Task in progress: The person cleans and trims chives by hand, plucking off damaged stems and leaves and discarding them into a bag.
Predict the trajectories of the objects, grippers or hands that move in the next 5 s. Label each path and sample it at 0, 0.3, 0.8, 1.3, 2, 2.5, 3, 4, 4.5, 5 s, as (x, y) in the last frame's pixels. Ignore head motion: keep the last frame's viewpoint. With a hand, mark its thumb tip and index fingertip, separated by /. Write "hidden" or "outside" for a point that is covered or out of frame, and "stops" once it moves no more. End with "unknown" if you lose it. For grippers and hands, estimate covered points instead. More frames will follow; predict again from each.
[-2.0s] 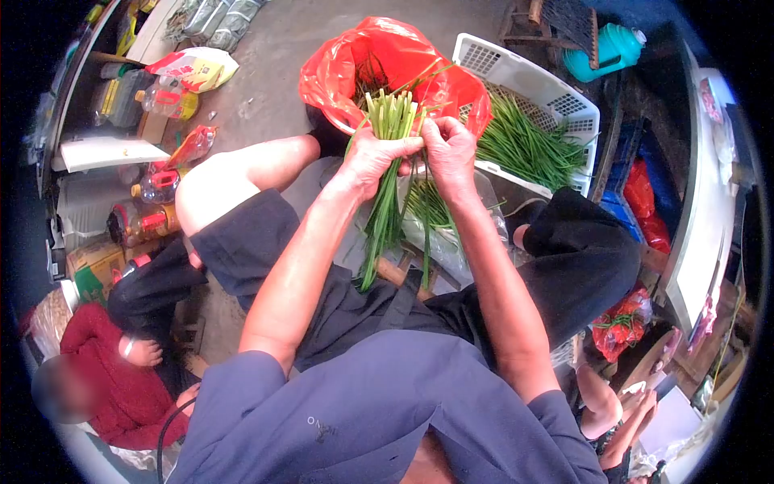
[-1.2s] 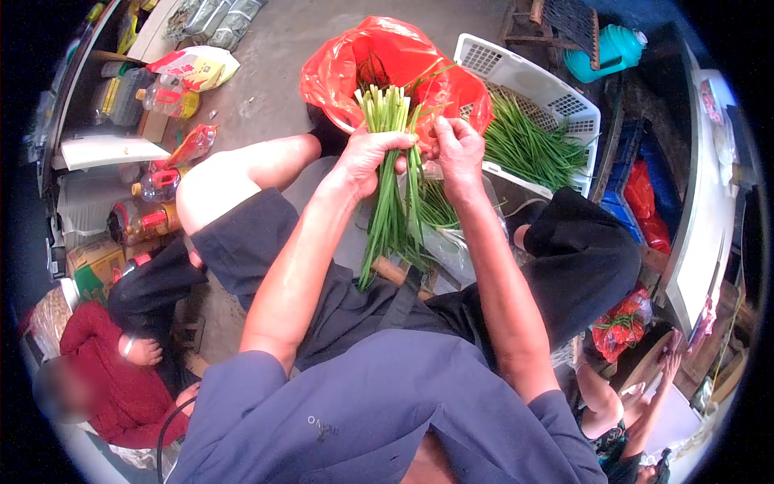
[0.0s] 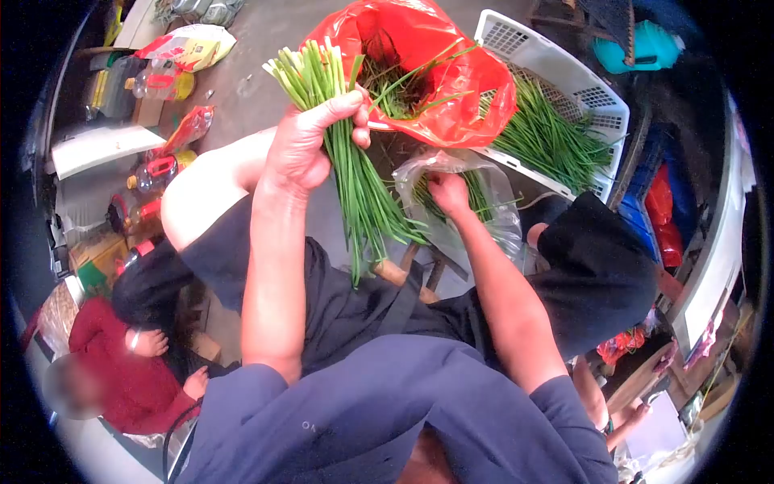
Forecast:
bunch of green chives: (345, 148) (351, 144) (356, 156) (397, 194) (405, 189) (400, 187) (389, 179) (396, 172) (397, 171) (390, 166)
single chive stalk: hidden hidden hidden (448, 223) (432, 207) (430, 211) (414, 194) (400, 201) (398, 200) (389, 199)
left hand: (353, 94)/(361, 92) (362, 93)/(366, 96) (355, 88)/(360, 90) (444, 174)/(444, 155) (452, 179)/(451, 141) (444, 169)/(441, 138) (430, 159)/(426, 129) (426, 148)/(431, 134) (426, 145)/(427, 128) (411, 136)/(411, 124)
right hand: (431, 184)/(430, 178) (422, 180)/(424, 174) (442, 191)/(442, 182) (472, 165)/(466, 172) (453, 147)/(451, 159) (451, 155)/(445, 160) (467, 115)/(462, 120) (442, 122)/(432, 137) (437, 129)/(428, 139) (439, 172)/(440, 182)

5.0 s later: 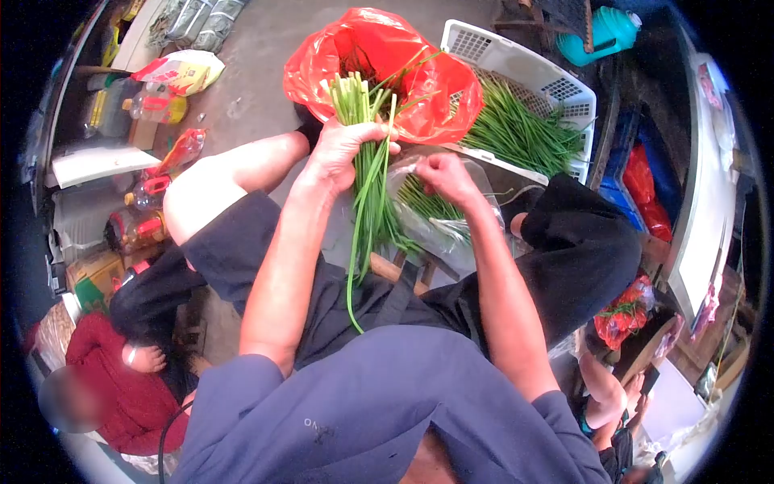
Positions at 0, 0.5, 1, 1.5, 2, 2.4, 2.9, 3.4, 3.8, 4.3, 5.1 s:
bunch of green chives: (369, 157) (358, 144) (368, 153) (384, 174) (387, 176) (385, 173) (387, 175) (364, 158) (323, 138) (330, 141) (369, 168)
single chive stalk: (370, 188) (365, 170) hidden hidden hidden hidden hidden hidden hidden hidden hidden
single chive stalk: hidden hidden hidden (429, 185) (408, 191) (408, 184) (402, 185) (387, 166) hidden hidden hidden
left hand: (385, 128)/(385, 120) (368, 115)/(371, 108) (380, 115)/(379, 113) (413, 153)/(410, 140) (423, 156)/(420, 141) (419, 151)/(415, 135) (420, 158)/(418, 141) (387, 127)/(390, 120) (335, 105)/(343, 100) (335, 102)/(341, 100) (399, 142)/(397, 130)
right hand: (417, 169)/(420, 178) (397, 193)/(403, 188) (419, 193)/(421, 186) (444, 139)/(441, 143) (437, 127)/(432, 135) (434, 123)/(426, 133) (431, 127)/(425, 143) (421, 196)/(421, 200) (396, 191)/(399, 189) (398, 196)/(399, 197) (438, 146)/(436, 147)

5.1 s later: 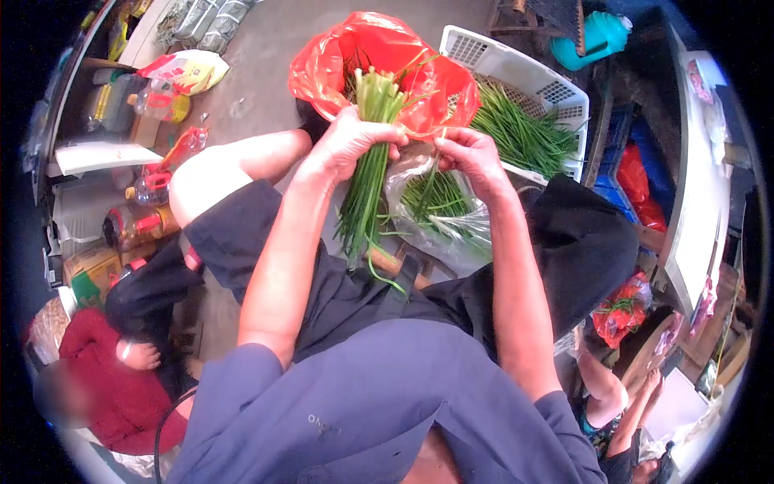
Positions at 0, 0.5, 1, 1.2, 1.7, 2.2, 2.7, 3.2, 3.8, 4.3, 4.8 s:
bunch of green chives: (373, 157) (392, 167) (388, 160) (385, 157) (381, 157) (379, 156) (380, 156) (381, 157) (380, 154) (380, 157) (369, 157)
single chive stalk: (433, 179) (419, 183) (413, 171) (410, 169) (404, 171) (402, 168) (412, 171) (415, 178) (403, 165) (401, 166) (391, 160)
left hand: (402, 132)/(400, 122) (428, 150)/(430, 132) (423, 139)/(421, 122) (416, 138)/(414, 126) (413, 136)/(407, 124) (410, 133)/(403, 121) (411, 132)/(406, 120) (417, 135)/(413, 124) (409, 132)/(403, 120) (413, 137)/(408, 118) (401, 138)/(393, 123)
right hand: (438, 140)/(436, 141) (442, 120)/(430, 123) (440, 117)/(429, 125) (429, 124)/(422, 132) (422, 131)/(416, 138) (420, 133)/(417, 136) (429, 128)/(423, 128) (423, 126)/(415, 124) (418, 129)/(412, 127) (417, 132)/(413, 137) (434, 105)/(429, 110)

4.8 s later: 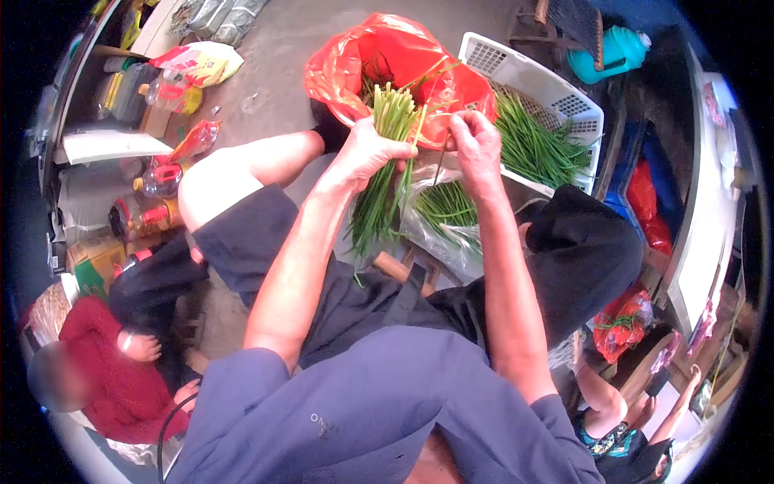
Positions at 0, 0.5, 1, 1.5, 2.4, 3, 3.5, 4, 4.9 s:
bunch of green chives: (386, 167) (371, 155) (386, 159) stops
single chive stalk: (408, 172) (397, 160) (409, 166) (410, 168) (409, 171) (410, 174) (409, 179) (408, 180) (404, 183)
left hand: (419, 149)/(412, 134) (396, 128)/(391, 119) (411, 137)/(409, 128) (412, 137)/(412, 131) (411, 140)/(412, 132) (419, 143)/(417, 132) stops
right hand: (454, 117)/(448, 121) (425, 57)/(424, 58) (420, 117)/(414, 121) (421, 123)/(413, 132) (425, 119)/(417, 132) (423, 123)/(426, 139) (428, 122)/(425, 138) (433, 115)/(423, 125) (442, 116)/(433, 128)

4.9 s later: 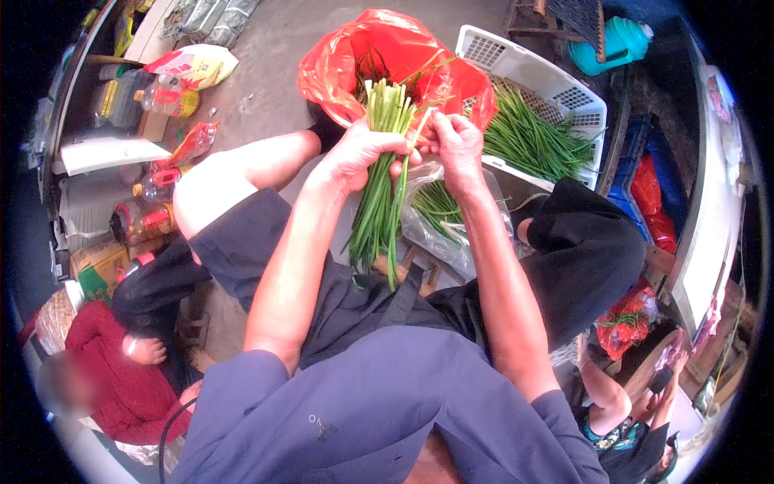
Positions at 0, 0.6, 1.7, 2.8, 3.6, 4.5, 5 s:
bunch of green chives: (382, 165) (369, 154) (372, 154) (393, 174) (379, 170) (364, 151) (382, 159)
single chive stalk: hidden hidden hidden (420, 180) (403, 177) (387, 160) (409, 173)
left hand: (411, 144)/(414, 135) (381, 117)/(388, 111) (398, 117)/(394, 115) (432, 153)/(430, 138) (419, 146)/(415, 138) (390, 122)/(386, 115) (412, 136)/(413, 125)
right hand: (437, 114)/(429, 127) (442, 192)/(447, 199) (430, 199)/(435, 193) (450, 145)/(444, 144) (431, 142)/(428, 148) (428, 60)/(424, 62) (416, 112)/(411, 118)

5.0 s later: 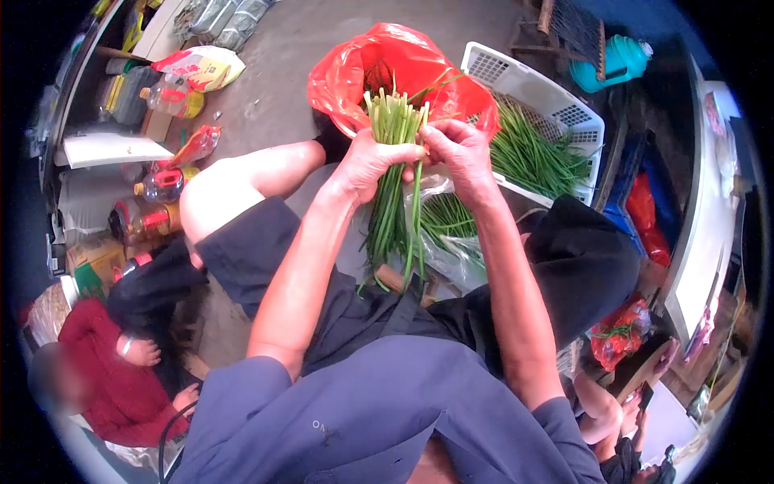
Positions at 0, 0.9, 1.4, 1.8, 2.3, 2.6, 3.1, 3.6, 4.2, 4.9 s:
bunch of green chives: (392, 173) (392, 175) (388, 176) (384, 173) (377, 166) (380, 164) (382, 163) (387, 166) (400, 190) (409, 193)
single chive stalk: (417, 188) (414, 192) (410, 199) (408, 194) (390, 184) hidden hidden hidden hidden hidden
left hand: (422, 152)/(423, 141) (424, 153)/(426, 144) (414, 157)/(418, 148) (410, 154)/(413, 150) (391, 130)/(397, 127) (398, 130)/(398, 127) (408, 139)/(407, 138) (413, 143)/(411, 141) (440, 176)/(439, 162) (445, 177)/(454, 159)
right hand: (426, 128)/(420, 134) (429, 134)/(424, 143) (436, 132)/(435, 137) (450, 99)/(447, 101) (445, 147)/(452, 169) (435, 220)/(440, 226) (413, 205)/(417, 203) (423, 213)/(428, 213) (457, 175)/(461, 185) (467, 142)/(458, 151)

